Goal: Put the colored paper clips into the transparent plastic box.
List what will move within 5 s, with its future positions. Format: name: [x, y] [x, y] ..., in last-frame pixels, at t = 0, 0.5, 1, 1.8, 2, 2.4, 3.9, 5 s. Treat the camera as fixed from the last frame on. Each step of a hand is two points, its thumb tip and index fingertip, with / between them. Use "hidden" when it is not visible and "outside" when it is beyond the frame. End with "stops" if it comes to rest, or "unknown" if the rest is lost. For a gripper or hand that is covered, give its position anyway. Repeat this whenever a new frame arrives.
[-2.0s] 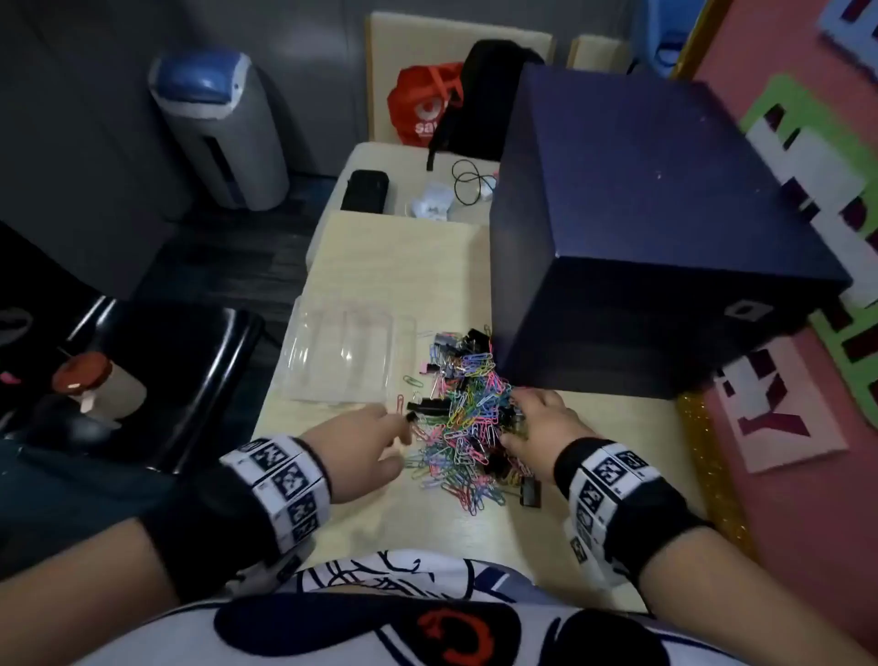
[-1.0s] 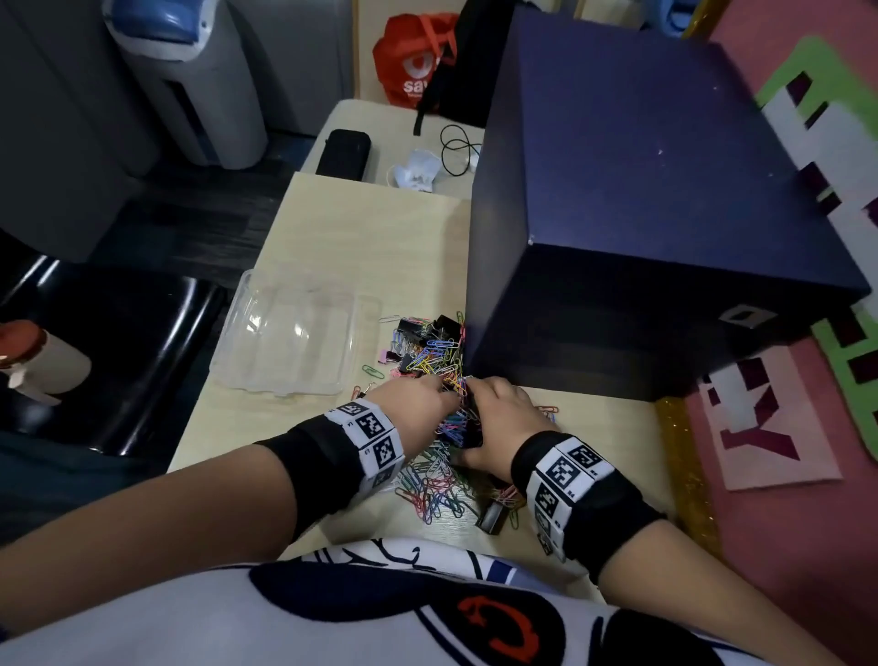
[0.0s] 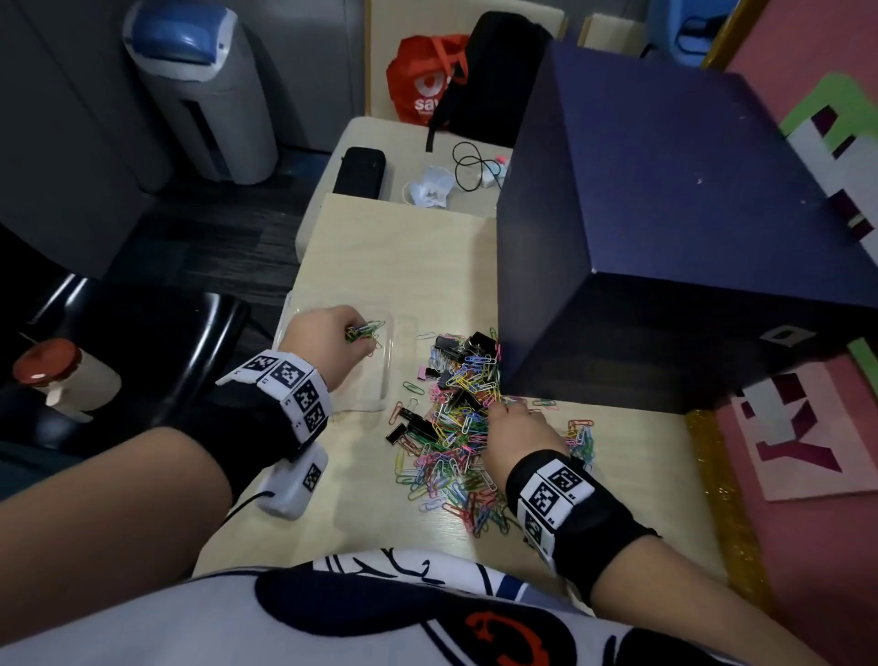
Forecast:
transparent plastic box: [343, 357] [343, 357] [350, 367] [359, 398] [355, 402] [370, 405] [362, 389] [362, 389]
left hand: [374, 337]/[362, 328] [315, 336]/[324, 315] [352, 365]/[350, 355] [350, 368]/[347, 359] [319, 380]/[312, 385] [331, 387]/[329, 392] [477, 486]/[514, 426] [512, 468]/[531, 445]
right hand: [501, 442]/[496, 409] [500, 442]/[499, 412] [503, 437]/[498, 411] [518, 437]/[506, 413] [530, 426]/[517, 406] [417, 402]/[418, 381] [564, 467]/[564, 464] [574, 446]/[593, 444]

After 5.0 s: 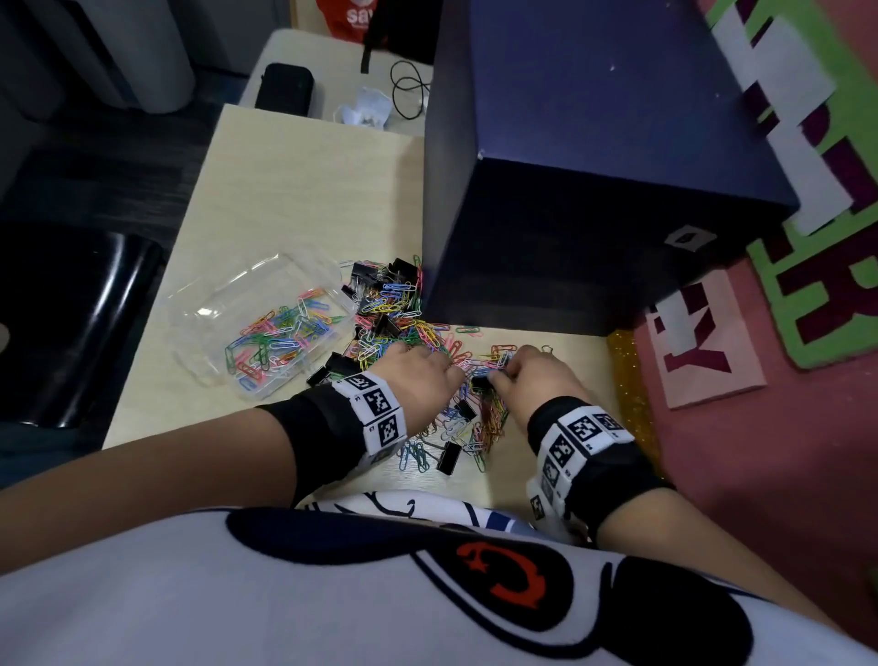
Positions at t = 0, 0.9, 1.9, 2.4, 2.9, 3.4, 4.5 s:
black binder clip: [449, 457] [449, 457] [449, 457] [449, 457] [449, 457] [454, 449] [538, 369]
black binder clip: [483, 383] [526, 352] [540, 345] [547, 341] stops
small black binder clip: [465, 409] [465, 409] [465, 409] [471, 405] [532, 360] [534, 358] hidden
left hand: [429, 394]/[450, 370] [421, 371]/[437, 358] [428, 399]/[438, 387] [432, 398]/[446, 386] [444, 420]/[448, 405] [439, 406]/[446, 387] [432, 396]/[445, 383]
right hand: [494, 369]/[514, 367] [516, 353]/[513, 350] [512, 349]/[520, 333] [472, 418]/[466, 387] [520, 364]/[542, 344] [438, 469]/[448, 429] [535, 370]/[541, 355]

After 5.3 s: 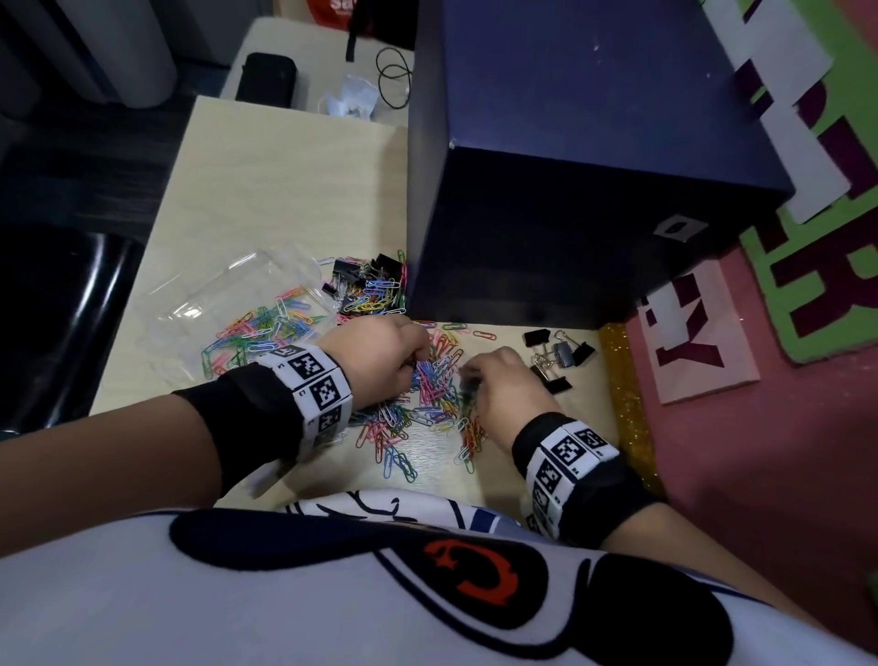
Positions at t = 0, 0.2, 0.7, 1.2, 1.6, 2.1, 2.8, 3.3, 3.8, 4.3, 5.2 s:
bunch of colored paper clips: [428, 391] [428, 391] [428, 391] [428, 391] [428, 391] [428, 391] [428, 391] [428, 391] [429, 403] [395, 404] [384, 392]
small black binder clip: hidden hidden hidden hidden hidden hidden [456, 375] [483, 352] [516, 336] stops
left hand: [408, 366]/[425, 352] [417, 359]/[432, 346] [446, 374]/[461, 362] [445, 371]/[467, 345] [427, 403]/[433, 353] [390, 381]/[404, 360] [339, 378]/[359, 363] [383, 454]/[401, 361] [386, 429]/[418, 359] [341, 412]/[353, 392] [373, 386]/[386, 359]
right hand: [488, 388]/[465, 364] [490, 399]/[471, 375] [464, 364]/[458, 366] [485, 342]/[483, 347] [501, 350]/[494, 322] [474, 354]/[455, 312] [449, 382]/[448, 361] [473, 353]/[474, 353] [478, 456]/[490, 390] [454, 381]/[451, 352] [433, 385]/[428, 362]

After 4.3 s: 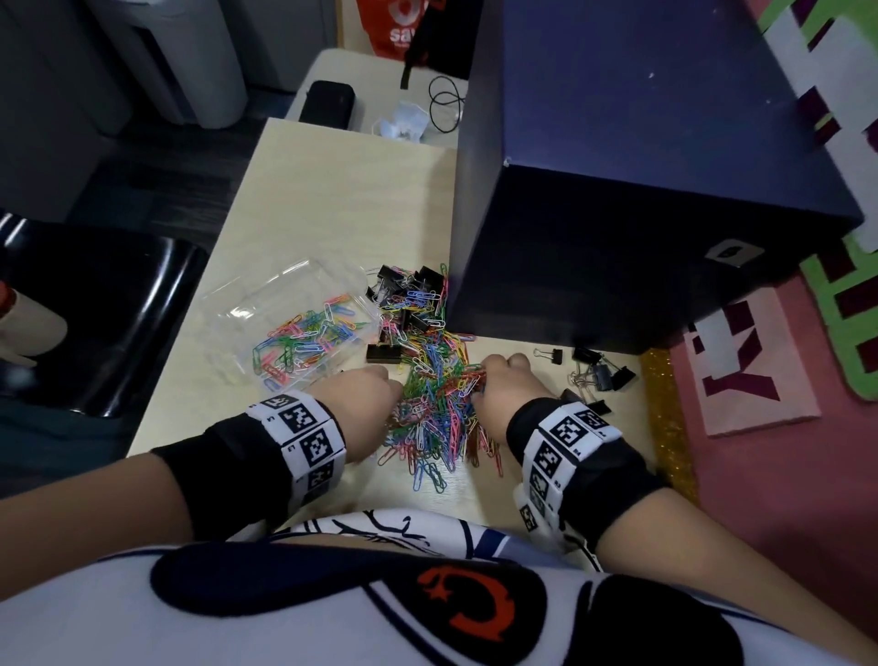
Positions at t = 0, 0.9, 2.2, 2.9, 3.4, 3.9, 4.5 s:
bunch of colored paper clips: [436, 405] [429, 397] [291, 322] [418, 375] stops
black binder clip: hidden hidden [326, 382] [326, 382] [328, 382] [348, 391] [363, 378]
left hand: [376, 416]/[389, 398] [409, 393]/[423, 368] [283, 327]/[295, 309] [299, 358]/[308, 356] [280, 362]/[314, 338] [273, 383]/[315, 357] [298, 344]/[307, 335]
right hand: [488, 395]/[487, 367] [467, 397]/[464, 374] [328, 309]/[333, 283] [320, 364]/[329, 380] [332, 379]/[325, 370] [363, 394]/[352, 380] [355, 384]/[366, 364]

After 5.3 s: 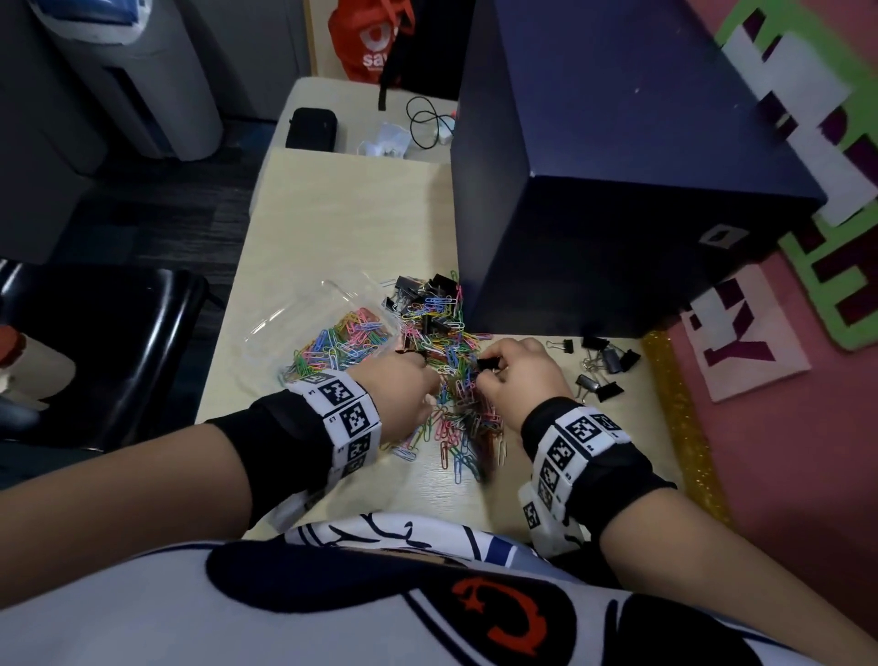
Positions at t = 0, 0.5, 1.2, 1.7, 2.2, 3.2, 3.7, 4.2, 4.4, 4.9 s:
bunch of colored paper clips: [450, 387] [450, 387] [450, 387] [450, 387] [465, 397] [454, 369] [357, 338] [460, 398] stops
black binder clip: [487, 364] [486, 378] [551, 351] [569, 342] stops
left hand: [434, 397]/[438, 383] [441, 429]/[436, 376] [417, 401]/[443, 384] [395, 434]/[410, 387] [441, 459]/[449, 367] [435, 375]/[433, 362] [341, 342]/[339, 328] [360, 380]/[352, 356] [363, 374]/[346, 356] [402, 371]/[418, 354]
right hand: [483, 369]/[482, 355] [500, 379]/[498, 369] [545, 349]/[552, 338] [523, 440]/[524, 389] [467, 420]/[496, 361] [475, 364]/[472, 359] [361, 319]/[364, 307] [445, 339]/[442, 341] [449, 377]/[456, 354] [483, 395]/[482, 377]

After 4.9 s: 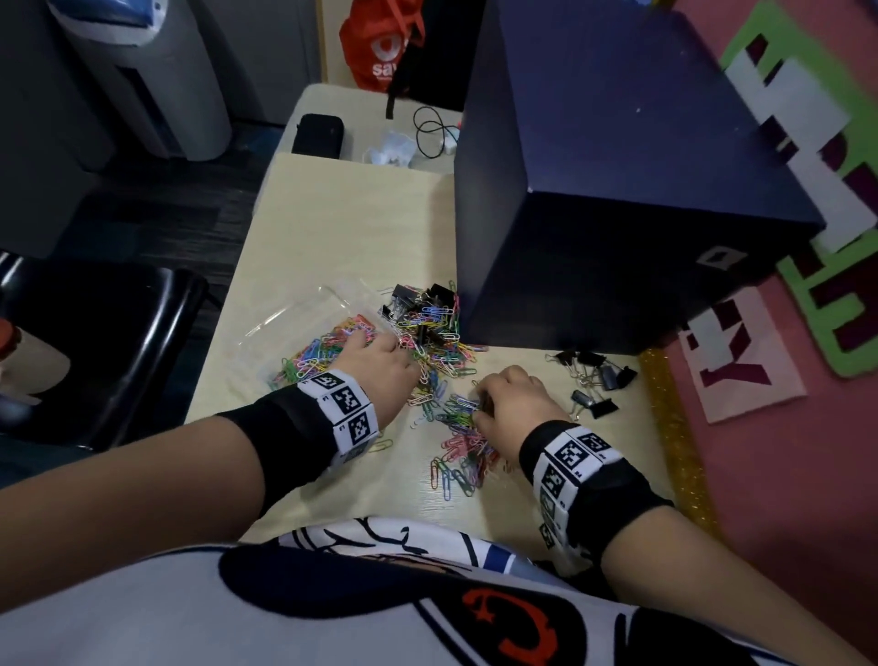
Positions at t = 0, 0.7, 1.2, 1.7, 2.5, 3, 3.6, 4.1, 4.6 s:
bunch of colored paper clips: [453, 409] [453, 409] [453, 409] [453, 409] [441, 415] [436, 379] [337, 348] [434, 398] [436, 404]
large black binder clip: [410, 368] [418, 370] [512, 359] [559, 355] stops
left hand: [395, 381]/[412, 364] [423, 377]/[434, 352] [462, 376]/[475, 350] [398, 418]/[411, 366] [405, 406]/[407, 394] [415, 363]/[412, 357] [308, 359]/[317, 334] [362, 433]/[377, 417] [406, 452]/[431, 383]
right hand: [476, 408]/[476, 389] [462, 397]/[452, 377] [527, 368]/[527, 376] [511, 396]/[487, 360] [460, 425]/[453, 395] [478, 380]/[465, 373] [369, 344]/[373, 314] [484, 480]/[491, 463] [448, 405]/[491, 369]

